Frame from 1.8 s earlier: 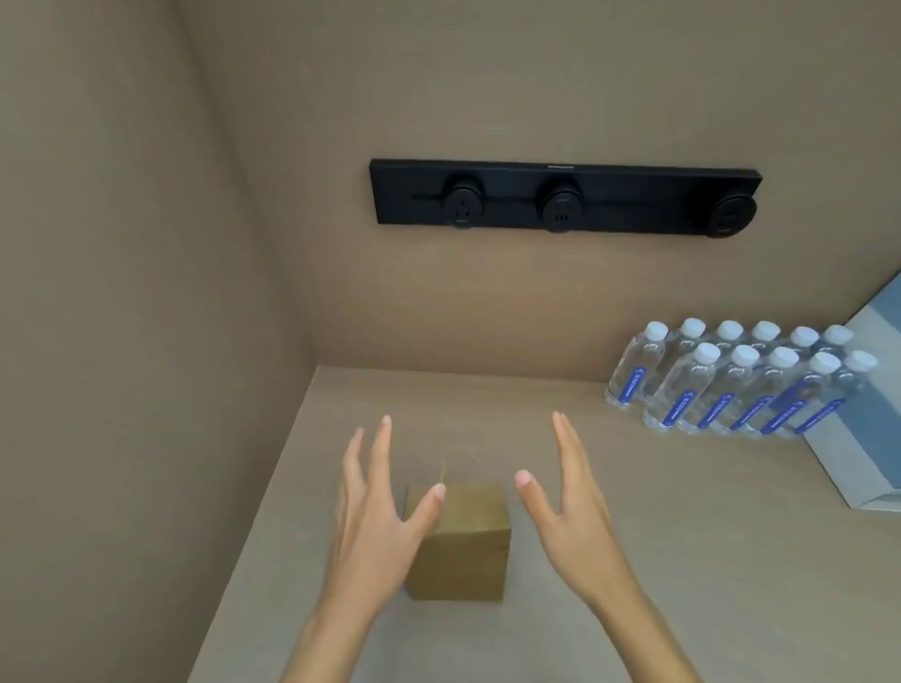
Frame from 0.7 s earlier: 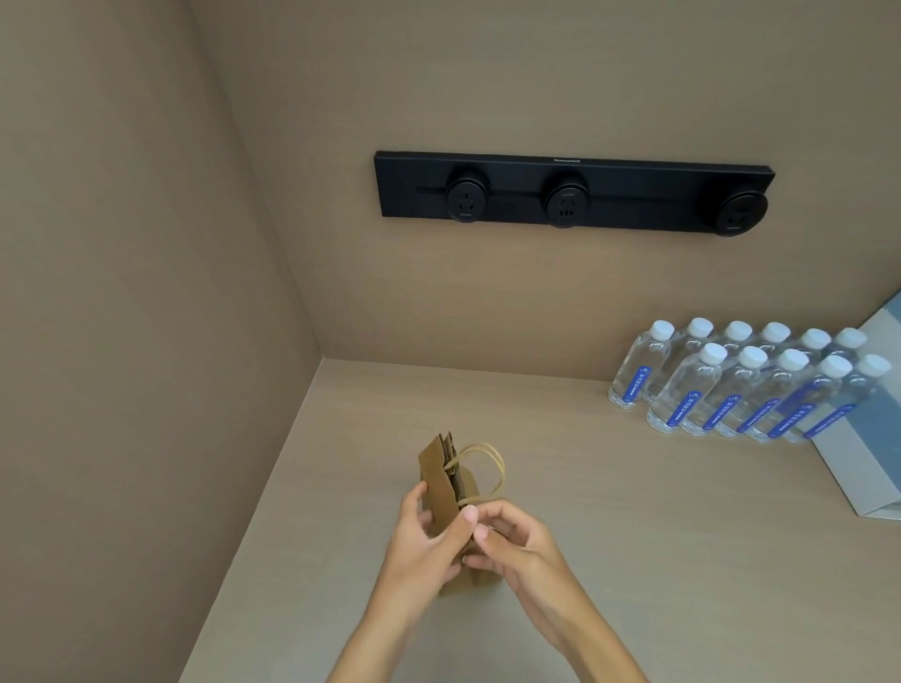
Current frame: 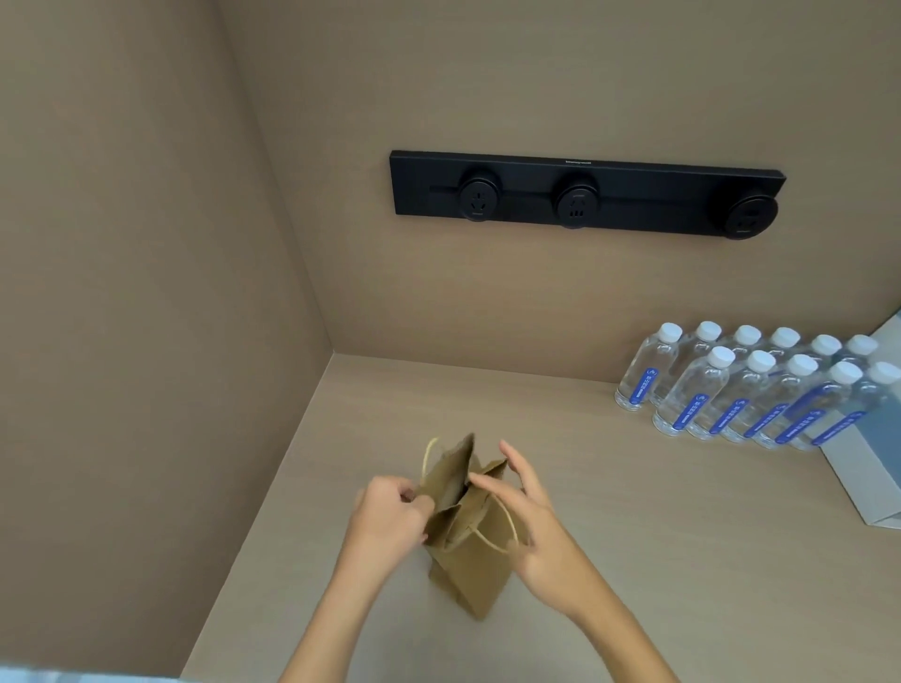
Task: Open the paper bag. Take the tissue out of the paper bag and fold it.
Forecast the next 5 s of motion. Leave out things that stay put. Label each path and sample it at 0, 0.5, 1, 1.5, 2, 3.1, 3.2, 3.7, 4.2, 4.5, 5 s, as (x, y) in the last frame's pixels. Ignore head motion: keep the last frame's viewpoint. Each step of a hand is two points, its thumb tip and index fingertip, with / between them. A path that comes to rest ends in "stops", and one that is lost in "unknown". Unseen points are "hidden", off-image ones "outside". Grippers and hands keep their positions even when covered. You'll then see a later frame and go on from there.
brown paper bag: (467, 532) (460, 528) (462, 532) (491, 593) (503, 617) (486, 553) stops
white tissue: hidden hidden hidden (470, 621) (475, 630) (510, 445) (515, 434) (503, 433) (505, 450) (512, 467) (523, 451)
left hand: (418, 506)/(419, 522) (433, 479)/(417, 497) (426, 515)/(448, 474) (419, 592)/(439, 518) (435, 611)/(444, 525) (413, 462)/(443, 436) (437, 430)/(465, 416) (477, 398)/(492, 405) (475, 413)/(488, 414) (481, 420)/(489, 419) (453, 421)/(486, 425)
right hand: (516, 539)/(464, 480) (478, 496)/(481, 479) (501, 500)/(498, 503) (600, 613)/(562, 590) (516, 620)/(514, 618) (525, 406)/(532, 413) (526, 385)/(534, 397) (538, 389)/(511, 380) (554, 387)/(513, 402) (541, 419)/(524, 418) (603, 395)/(562, 440)

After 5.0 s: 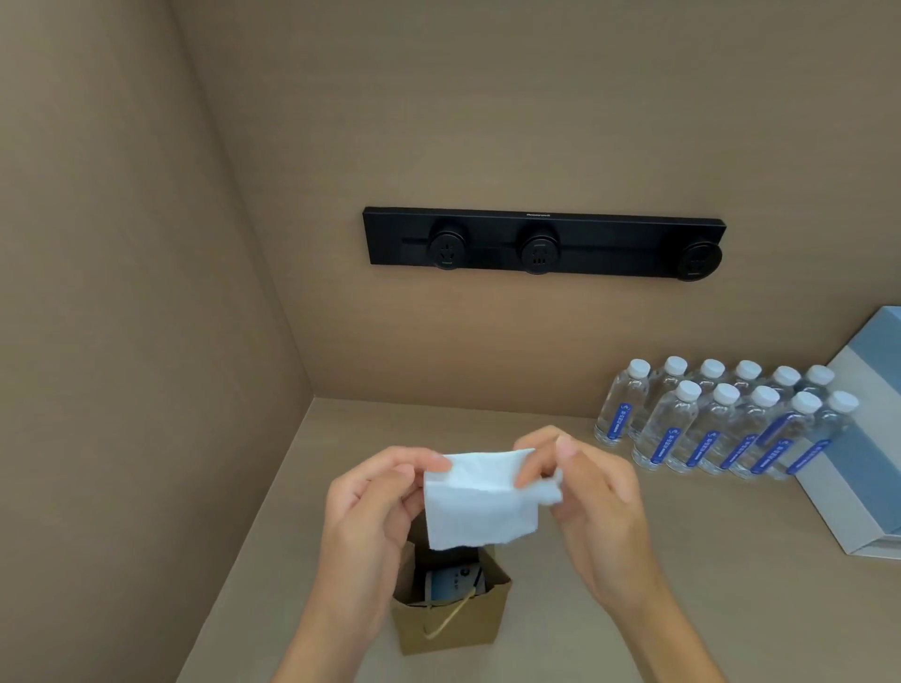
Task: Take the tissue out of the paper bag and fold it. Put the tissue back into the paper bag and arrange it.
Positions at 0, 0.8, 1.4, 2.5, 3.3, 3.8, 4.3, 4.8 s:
brown paper bag: (450, 599) (450, 599) (450, 599) (450, 599) (431, 547) (439, 578) (425, 566) (428, 557)
white tissue: (483, 497) (462, 487) (464, 498) (452, 511) (442, 543) (455, 574) hidden hidden
left hand: (414, 469)/(448, 472) (437, 462)/(455, 477) (480, 574)/(498, 478) (438, 494)/(458, 490) (423, 549)/(425, 521) (390, 590)/(399, 582) (395, 610)/(402, 520) (398, 606)/(396, 523)
right hand: (555, 439)/(521, 484) (491, 460)/(468, 463) (493, 459)/(503, 478) (457, 493)/(446, 487) (457, 549)/(465, 551) (457, 565)/(460, 574) (398, 605)/(394, 600) (432, 594)/(432, 570)

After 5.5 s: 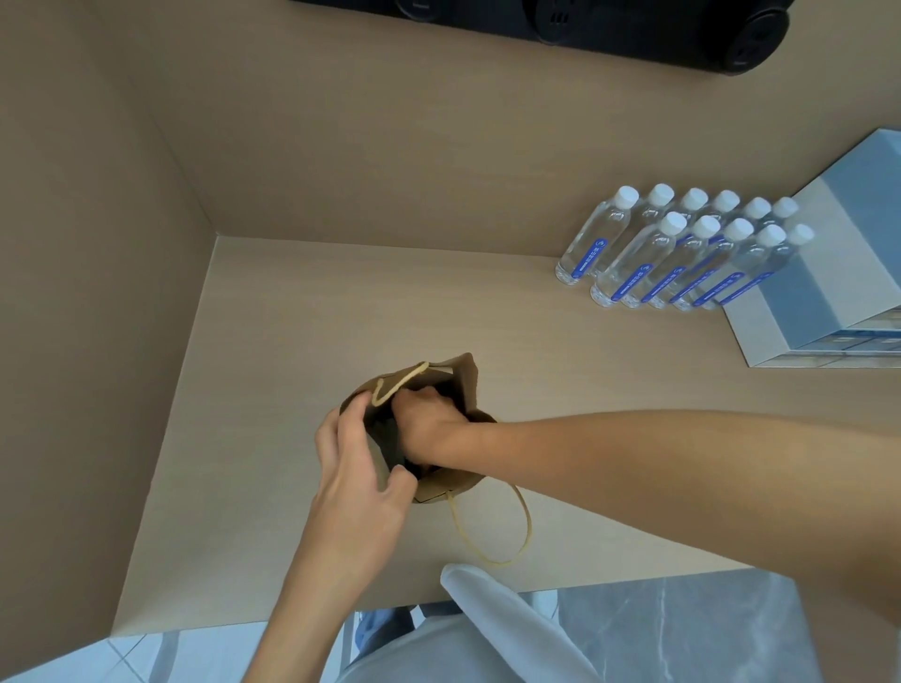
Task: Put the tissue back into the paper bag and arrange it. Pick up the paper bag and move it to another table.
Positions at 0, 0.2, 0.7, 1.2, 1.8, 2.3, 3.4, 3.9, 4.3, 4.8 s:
brown paper bag: (422, 431) (422, 429) (409, 422) (414, 422) (427, 412) (436, 420) (446, 437) (439, 436) (575, 472) outside
blue and white paper cup: hidden hidden (390, 439) hidden hidden (415, 425) hidden hidden hidden hidden
thin black straw: hidden hidden (385, 424) hidden hidden (418, 434) hidden hidden hidden hidden
left hand: (397, 467)/(376, 387) (398, 472)/(375, 387) (384, 467)/(361, 388) (392, 470)/(365, 389) (400, 457)/(389, 367) (372, 395)/(344, 348) (428, 442)/(430, 413) (410, 426)/(423, 421) (544, 447)/(562, 452) outside
right hand: (406, 436)/(398, 421) (388, 457)/(385, 453) (412, 389)/(415, 404) (397, 437)/(403, 428) (407, 441)/(405, 429) (531, 347)/(510, 367) (472, 426)/(471, 394) (479, 417)/(474, 418) (628, 463)/(623, 452) outside

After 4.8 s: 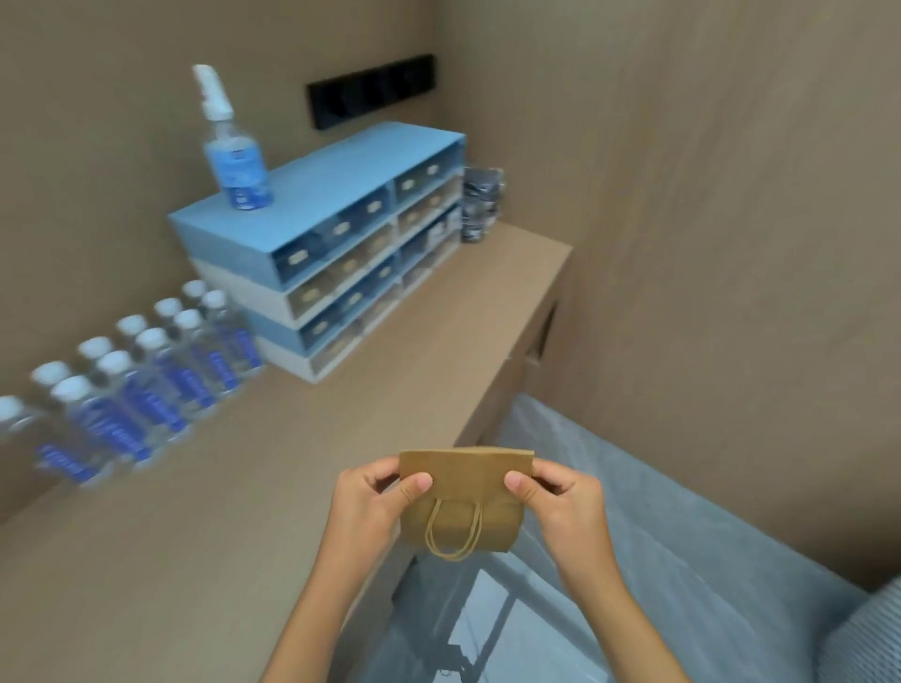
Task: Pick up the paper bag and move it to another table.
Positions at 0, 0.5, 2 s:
brown paper bag: (465, 500) (639, 362) (483, 247)
left hand: (431, 479)/(438, 468) (615, 342)/(626, 333) (474, 250)/(478, 243)
right hand: (508, 477)/(498, 471) (677, 359)/(673, 348) (483, 238)/(485, 238)

